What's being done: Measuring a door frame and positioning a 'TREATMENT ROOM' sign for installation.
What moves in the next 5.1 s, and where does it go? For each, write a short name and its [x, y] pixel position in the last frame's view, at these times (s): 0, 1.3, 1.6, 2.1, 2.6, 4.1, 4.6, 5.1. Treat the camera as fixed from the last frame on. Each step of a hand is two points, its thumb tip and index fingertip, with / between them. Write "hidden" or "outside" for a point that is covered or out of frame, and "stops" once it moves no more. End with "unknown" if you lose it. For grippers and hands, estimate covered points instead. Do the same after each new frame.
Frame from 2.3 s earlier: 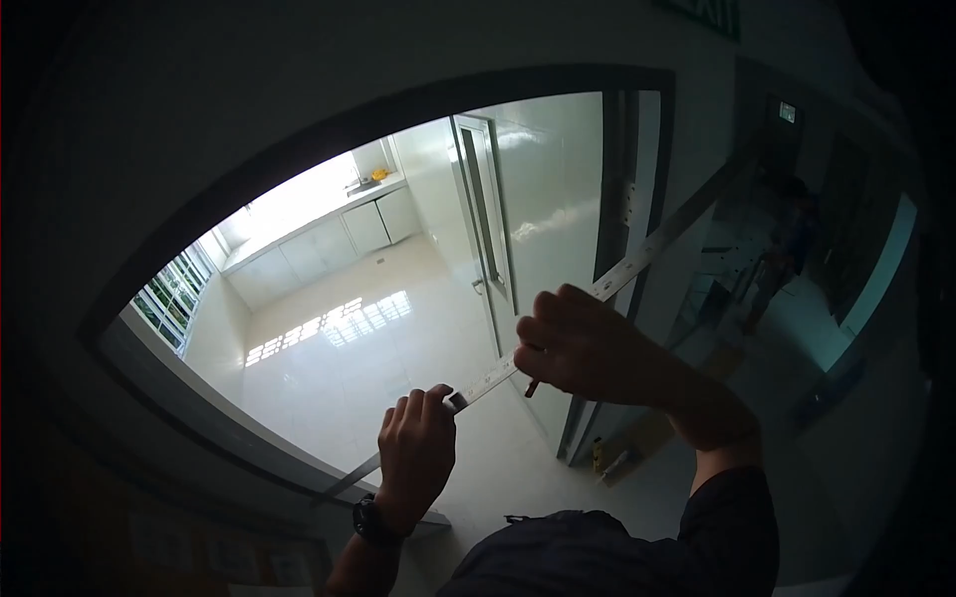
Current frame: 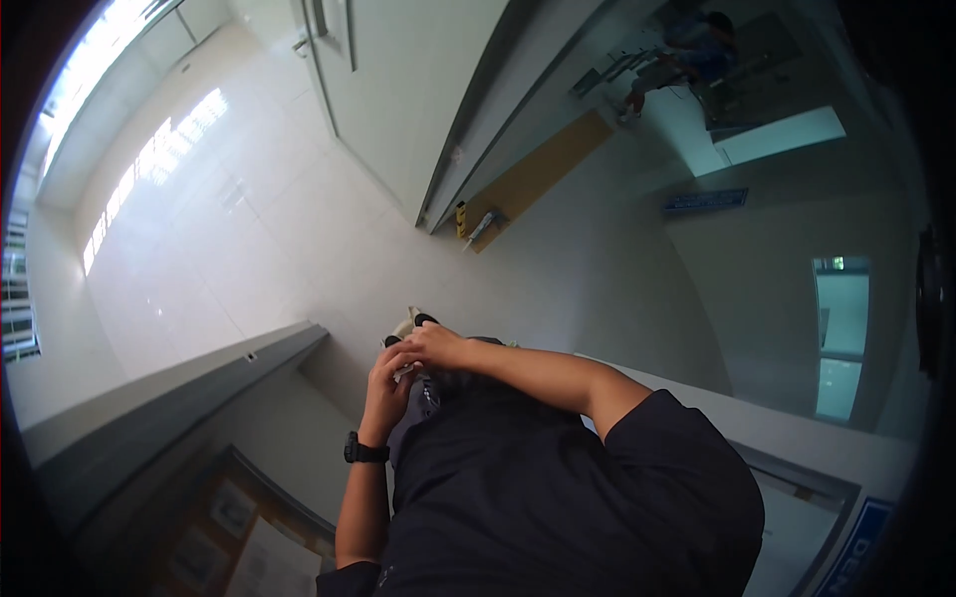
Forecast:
long steel ruler: hidden [340, 362] [374, 399] [406, 439] hidden [451, 482] [422, 487] [357, 469]
yellow spirit level: [462, 219] [462, 219] [462, 219] [462, 219] [462, 219] [509, 280] [454, 316] [341, 308]
left hand: [421, 369]/[422, 355] [311, 390]/[321, 402] [352, 431]/[360, 439] [386, 487]/[395, 486] [436, 474]/[447, 474] [430, 503]/[446, 502] [394, 487]/[409, 492] [325, 458]/[341, 464]
right hand: [413, 362]/[414, 360] [507, 293]/[509, 291] [502, 292]/[502, 289] [522, 286]/[522, 285] [489, 230]/[494, 228] [516, 260]/[523, 244] [456, 289]/[463, 266] [326, 299]/[317, 262]

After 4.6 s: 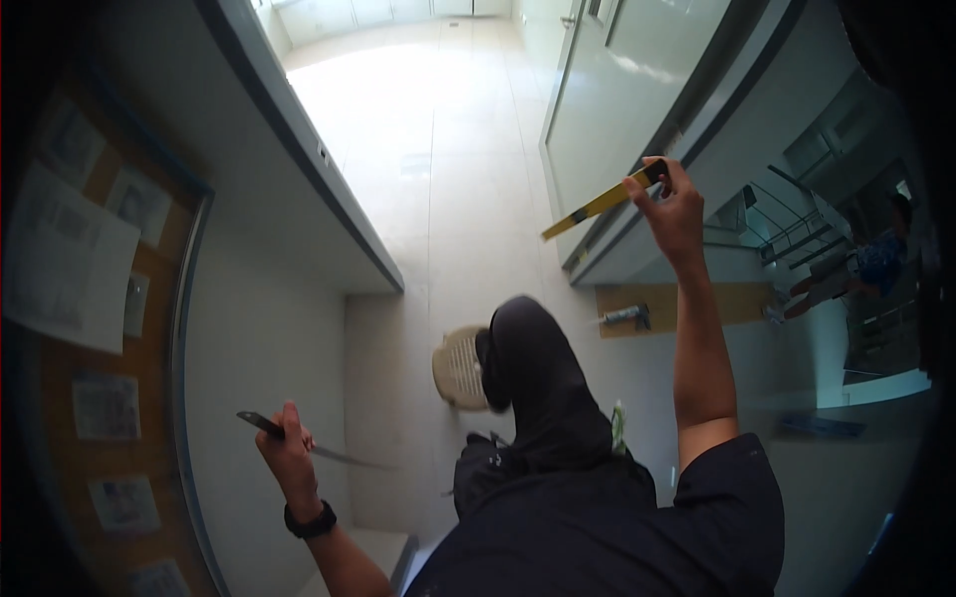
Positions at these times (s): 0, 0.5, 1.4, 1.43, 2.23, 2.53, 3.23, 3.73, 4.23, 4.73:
long steel ruler: [317, 451] [249, 102] hidden hidden hidden hidden hidden hidden hidden hidden
yellow spirit level: [605, 201] outside outside outside [482, 58] [468, 67] [478, 43] [408, 7] [367, 53] [389, 32]
red marking pen: hidden hidden hidden hidden [573, 136] [464, 123] [448, 15] outside hidden hidden
left hand: [282, 402]/[294, 437] [259, 146]/[257, 181] outside outside [498, 12]/[495, 13] [482, 20]/[478, 25] [504, 3]/outside outside [366, 9]/[361, 9] outside
right hand: [627, 175]/[648, 161] outside unknown

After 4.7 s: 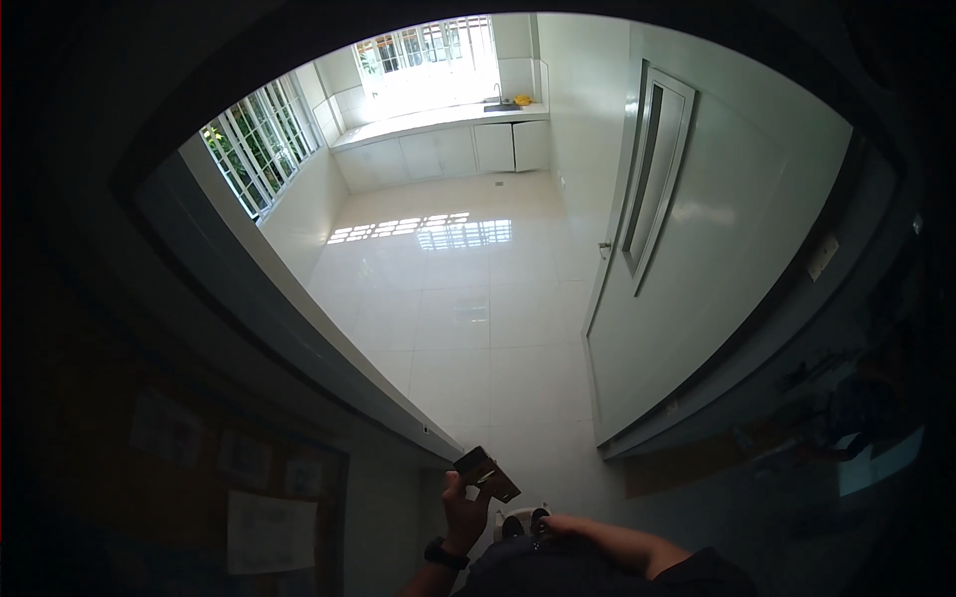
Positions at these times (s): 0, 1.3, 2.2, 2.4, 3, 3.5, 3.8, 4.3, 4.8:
yellow spirit level: [487, 475] [707, 64] outside outside outside outside outside outside outside
left hand: [493, 482]/[482, 468] [284, 14]/outside unknown
right hand: [540, 542]/[535, 527] [854, 192]/[836, 159] unknown

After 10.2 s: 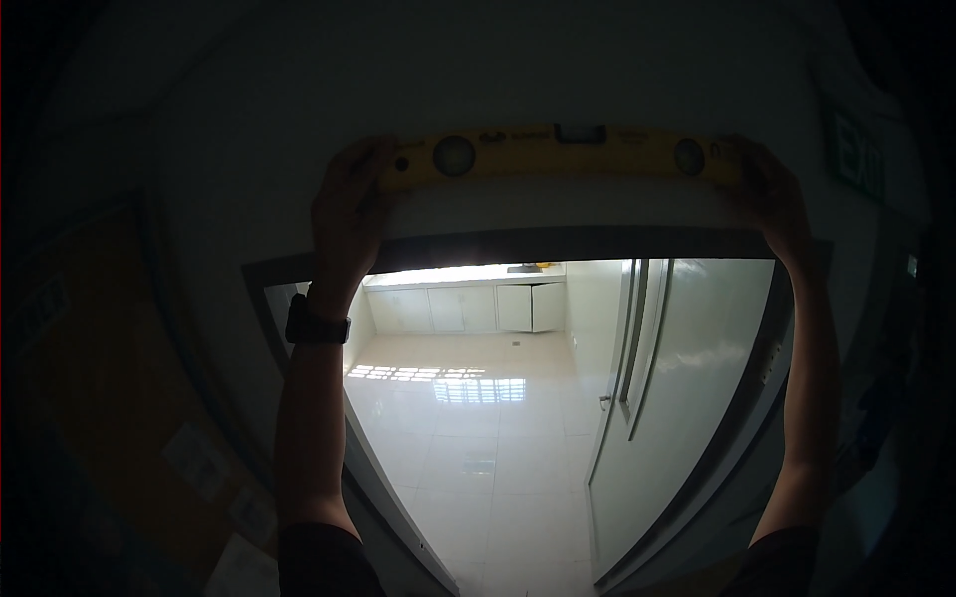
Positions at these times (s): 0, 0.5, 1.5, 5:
yellow spirit level: [577, 151] [580, 151] [573, 152] [332, 391]
left hand: [394, 193]/[396, 144] [396, 192]/[397, 146] [372, 187]/[381, 150] [327, 441]/[327, 404]
right hand: [724, 188]/[728, 140] [726, 188]/[731, 143] [720, 195]/[723, 145] [769, 373]/[775, 347]

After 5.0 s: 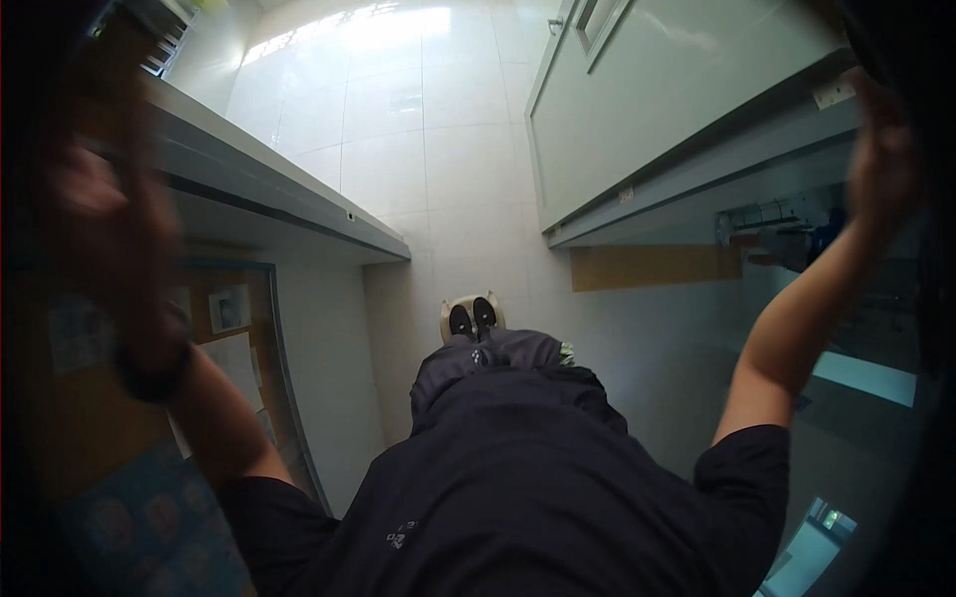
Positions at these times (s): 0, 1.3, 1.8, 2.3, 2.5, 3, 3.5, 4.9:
long steel ruler: hidden [488, 437] [488, 437] [488, 437] [488, 437] [488, 426] [490, 425] [571, 461]
yellow spirit level: [102, 82] [430, 377] [476, 441] [490, 453] [498, 453] [486, 493] [475, 485] [434, 414]
left hand: [129, 155]/[93, 107] [443, 414]/[433, 414] [505, 463]/[498, 466] [524, 463]/[518, 468] [532, 460]/[526, 466] [528, 465]/[521, 477] [519, 465]/[513, 476] [465, 444]/[450, 445]
right hand: [856, 100]/[865, 81] [515, 272]/[502, 268] [500, 359]/[491, 359] [512, 386]/[511, 386] [523, 390]/[524, 390] [493, 387]/[493, 387] [492, 385]/[490, 385] [656, 407]/[659, 405]

